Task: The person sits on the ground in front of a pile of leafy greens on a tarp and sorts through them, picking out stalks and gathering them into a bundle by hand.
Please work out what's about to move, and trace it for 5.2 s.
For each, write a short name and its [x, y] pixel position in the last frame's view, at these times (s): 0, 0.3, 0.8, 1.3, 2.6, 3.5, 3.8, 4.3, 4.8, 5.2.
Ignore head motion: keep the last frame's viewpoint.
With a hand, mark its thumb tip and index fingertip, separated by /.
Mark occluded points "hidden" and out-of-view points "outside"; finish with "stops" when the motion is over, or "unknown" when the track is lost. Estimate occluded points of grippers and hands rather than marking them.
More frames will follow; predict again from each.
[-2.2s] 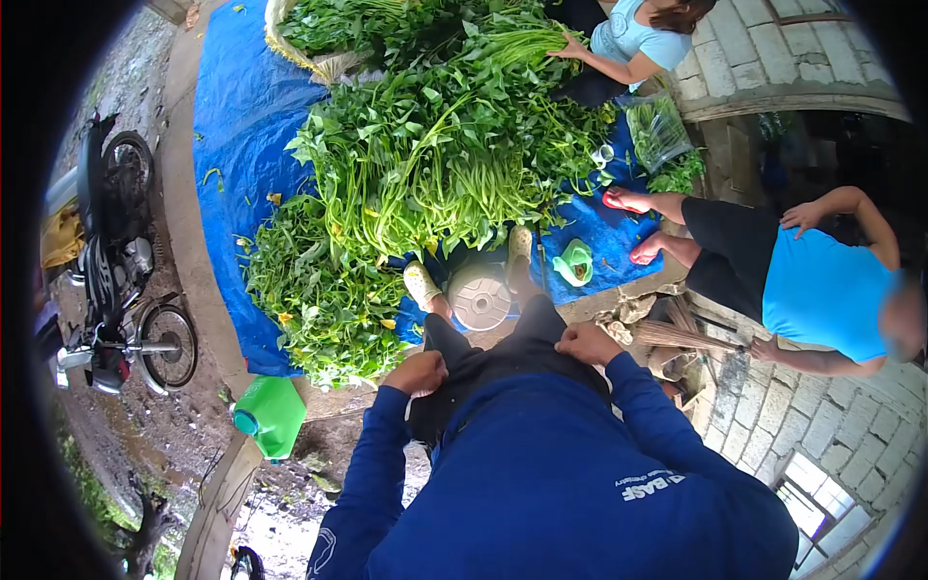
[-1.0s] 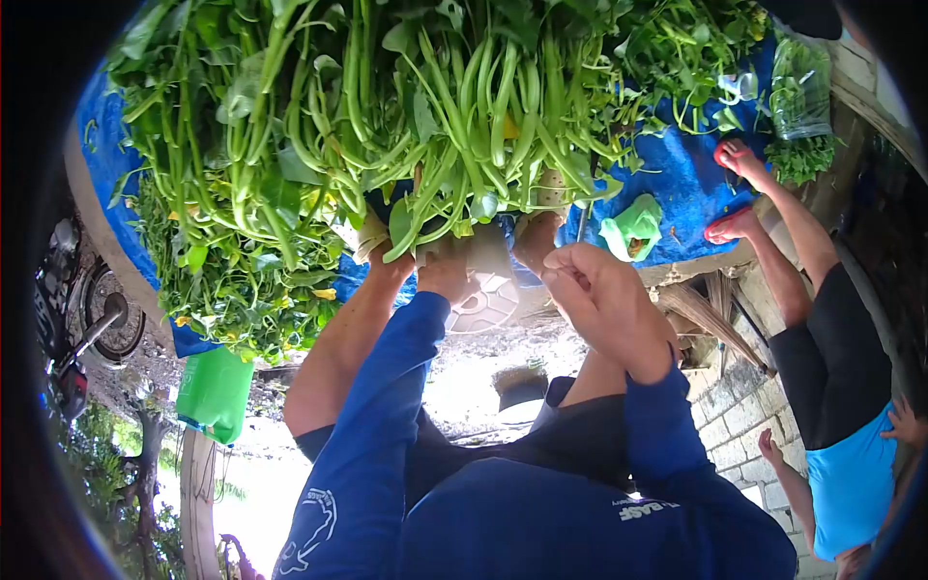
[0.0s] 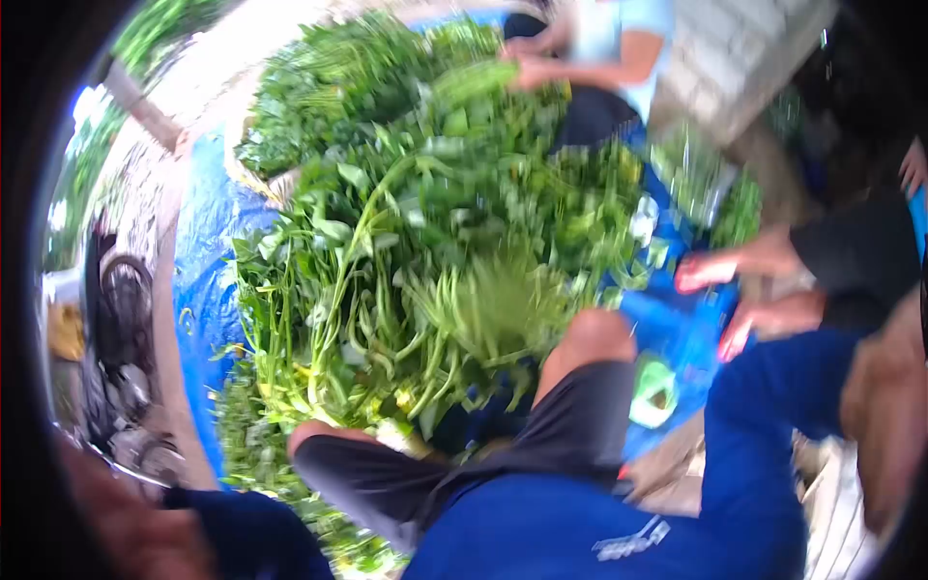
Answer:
bundle of leafy green stalks: [355, 244] hidden hidden hidden [338, 264] [384, 287] [392, 305] [386, 273] [259, 282] [249, 310]
loose clump of leafy greens: [486, 290] [486, 290] [486, 290] [486, 290] [486, 290] [486, 290] [486, 290] [486, 290] [486, 290] [458, 297]
right hand: [805, 225]/[814, 177] [875, 299]/[887, 237] unknown

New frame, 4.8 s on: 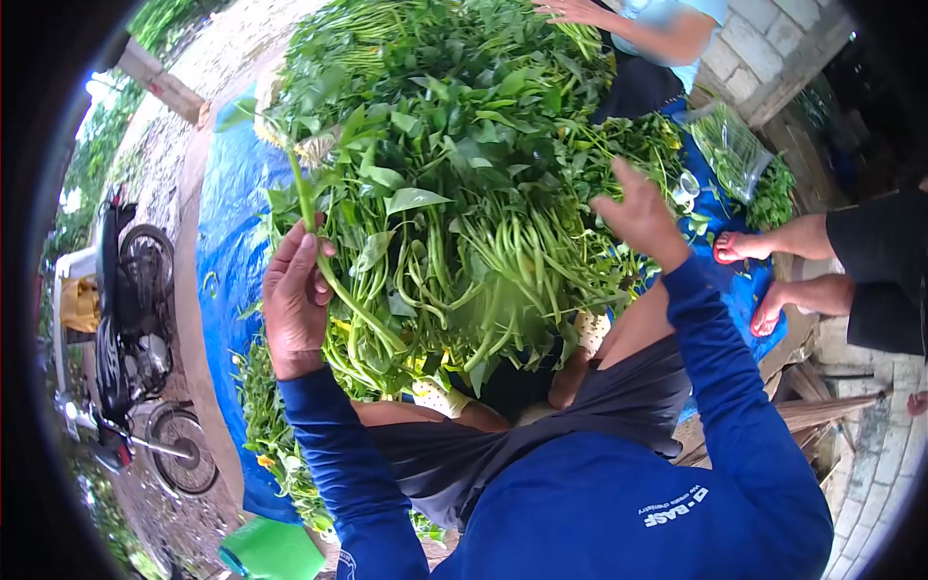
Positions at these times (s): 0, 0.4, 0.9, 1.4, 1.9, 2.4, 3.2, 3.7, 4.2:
bundle of leafy green stalks: [309, 217] [287, 253] [293, 251] [382, 225] [411, 209] [326, 229] [240, 283] [230, 326] [275, 272]
loose clump of leafy greens: [519, 239] [510, 249] [513, 242] [537, 237] [532, 240] [524, 227] [419, 46] [390, 266] [390, 266]
left hand: [306, 239]/[313, 215] [290, 269]/[293, 253] [292, 265]/[296, 250] [391, 250]/[392, 240] [413, 238]/[414, 230] [326, 252]/[333, 242] [242, 298]/[247, 284] [229, 336]/[238, 330] [289, 288]/[299, 295]
right hand: [597, 204]/[618, 159] [496, 250]/[555, 201] [506, 244]/[562, 214] [550, 242]/[548, 246] [541, 246]/[551, 243] [534, 236]/[558, 214] [445, 48]/outside [482, 455]/[467, 435] [439, 181]/[441, 184]

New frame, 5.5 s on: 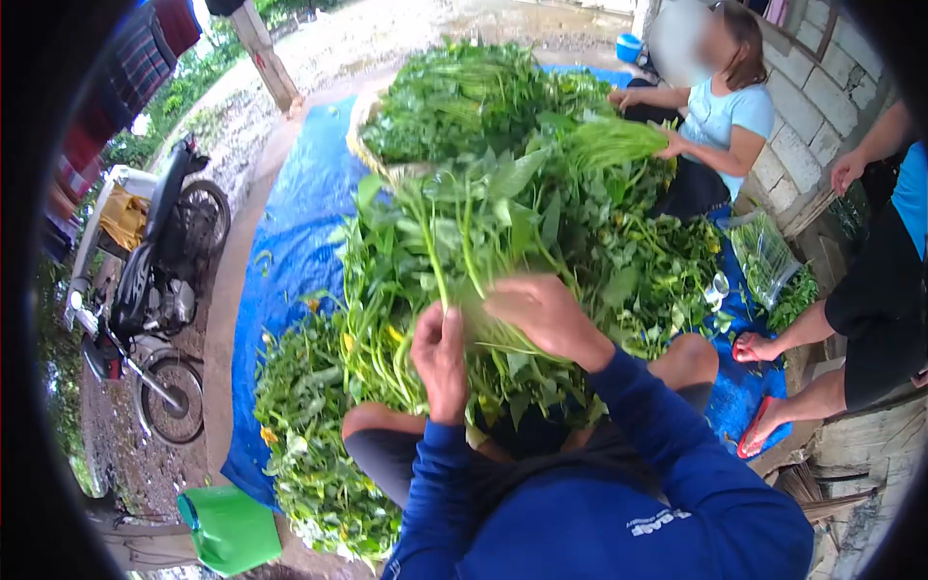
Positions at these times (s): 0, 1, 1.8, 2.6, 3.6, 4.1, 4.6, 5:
bundle of leafy green stalks: [439, 275] [415, 309] [374, 322] [380, 339] [438, 308] [394, 316] [399, 310] [389, 293]
left hand: [453, 312]/[452, 302] [413, 319]/[427, 327] [379, 341]/[390, 353] [394, 359]/[404, 363] [441, 331]/[459, 331] [408, 337]/[421, 356] [415, 333]/[424, 348] [413, 313]/[422, 322]
right hand: [493, 303]/[492, 295] [526, 307]/[522, 307] [544, 274]/[538, 259] [490, 241]/[494, 243] [456, 294]/[456, 284] [551, 238]/[548, 241] [543, 220]/[543, 219] [572, 263]/[570, 243]

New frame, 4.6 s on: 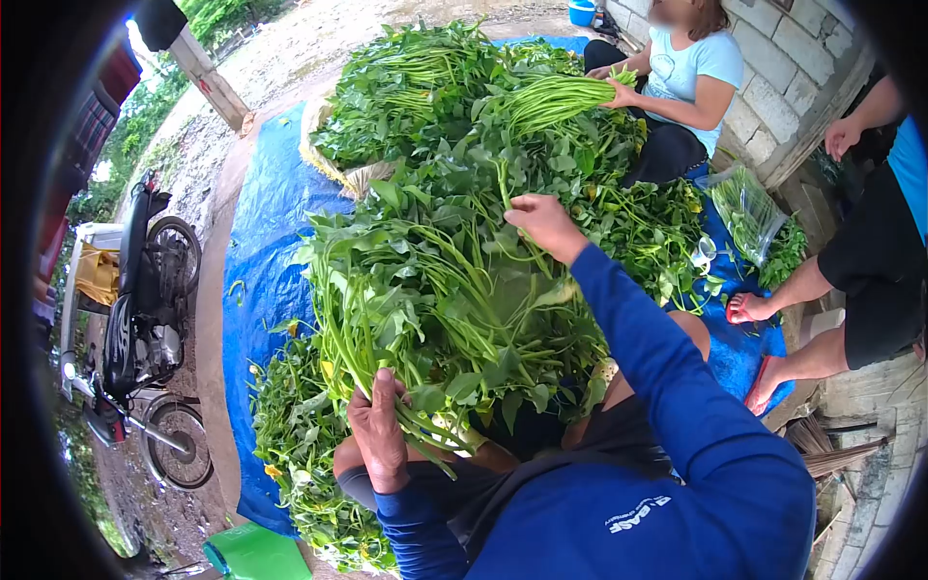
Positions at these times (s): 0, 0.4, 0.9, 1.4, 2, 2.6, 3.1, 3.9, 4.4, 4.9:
bundle of leafy green stalks: [360, 348] [343, 337] [396, 305] [376, 331] [384, 311] [368, 332] [353, 332] [331, 340] [354, 350] [328, 333]
left hand: [381, 371]/[395, 382] [372, 354]/[385, 360] [425, 341]/[440, 348] [390, 315]/[405, 326] [396, 288]/[408, 302] [352, 296]/[374, 314] [353, 298]/[365, 316] [313, 301]/[330, 324] [308, 314]/[328, 331] [269, 311]/[291, 326]
right hand: [506, 214]/[506, 211] [540, 268]/[536, 243] [478, 348]/[464, 331] [449, 338]/[430, 312] [470, 362]/[462, 348] [498, 381]/[493, 376] [504, 377]/[507, 377] [521, 339]/[512, 338] [485, 428]/[478, 435] [614, 345]/[610, 339]

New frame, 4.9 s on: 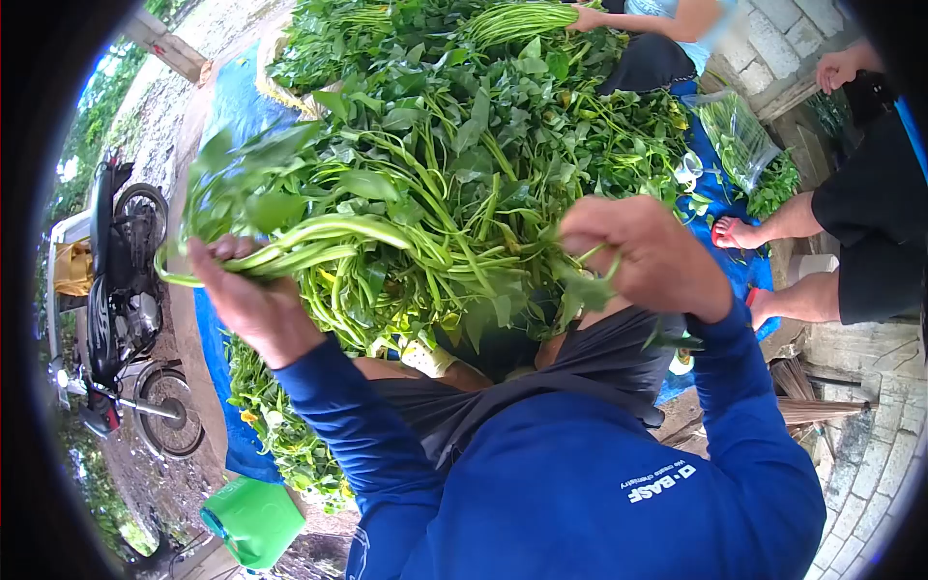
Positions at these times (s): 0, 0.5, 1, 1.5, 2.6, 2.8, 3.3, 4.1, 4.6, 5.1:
bundle of leafy green stalks: [254, 254] [240, 301] [244, 331] [276, 300] [287, 313] [258, 318] [291, 346] [260, 290] [319, 249] [359, 272]
left hand: [192, 241]/[214, 253] [216, 272]/[235, 284] [244, 313]/[255, 316] [304, 301]/[314, 299] [290, 316]/[307, 312] [252, 328]/[276, 319] [278, 332]/[293, 342] [305, 304]/[306, 299] [377, 294]/[377, 274] [357, 309]/[365, 259]
right hand: [578, 244]/[573, 236] [470, 258]/[489, 262] [518, 175]/[494, 145] [459, 266]/[445, 226] [484, 241]/[481, 234] [494, 147]/[492, 138] [381, 165]/[384, 160] [429, 195]/[421, 162] [367, 278]/[359, 263] [372, 223]/[361, 217]

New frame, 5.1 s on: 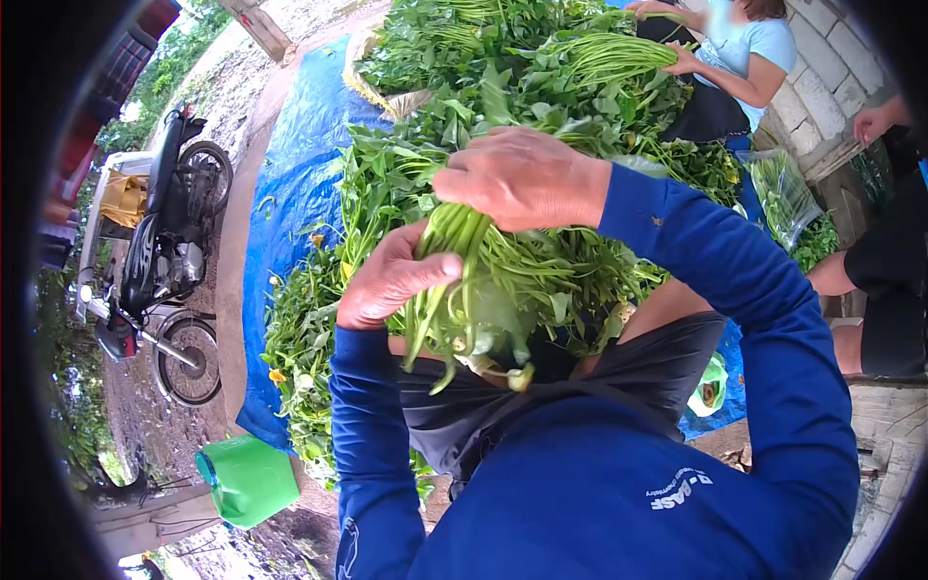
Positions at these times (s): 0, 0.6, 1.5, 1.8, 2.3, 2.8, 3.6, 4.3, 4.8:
bundle of leafy green stalks: [457, 232] [418, 213] [323, 220] [298, 248] [280, 290] [284, 305] [312, 274] [367, 244] [386, 231]
loose clump of leafy greens: [489, 219] [489, 219] [489, 219] [474, 225] [467, 208] [466, 186] [469, 213] stops
single leafy green stalk: hidden hidden hidden hidden hidden hidden hidden [508, 164] [507, 118]
left hand: [455, 255]/[461, 226] [442, 208]/[439, 225] [322, 223]/[333, 247] [304, 258]/[317, 283] [292, 301]/[308, 323] [297, 305]/[314, 329] [322, 280]/[335, 306] [388, 251]/[398, 266] [416, 241]/[423, 257]
right hand: [475, 196]/[467, 189] [421, 156]/[395, 142] [648, 219]/[651, 200] [472, 245]/[504, 211] [486, 243]/[499, 210] [494, 208]/[496, 173] [531, 178]/[541, 165] [516, 180]/[518, 178] [525, 167]/[526, 147]

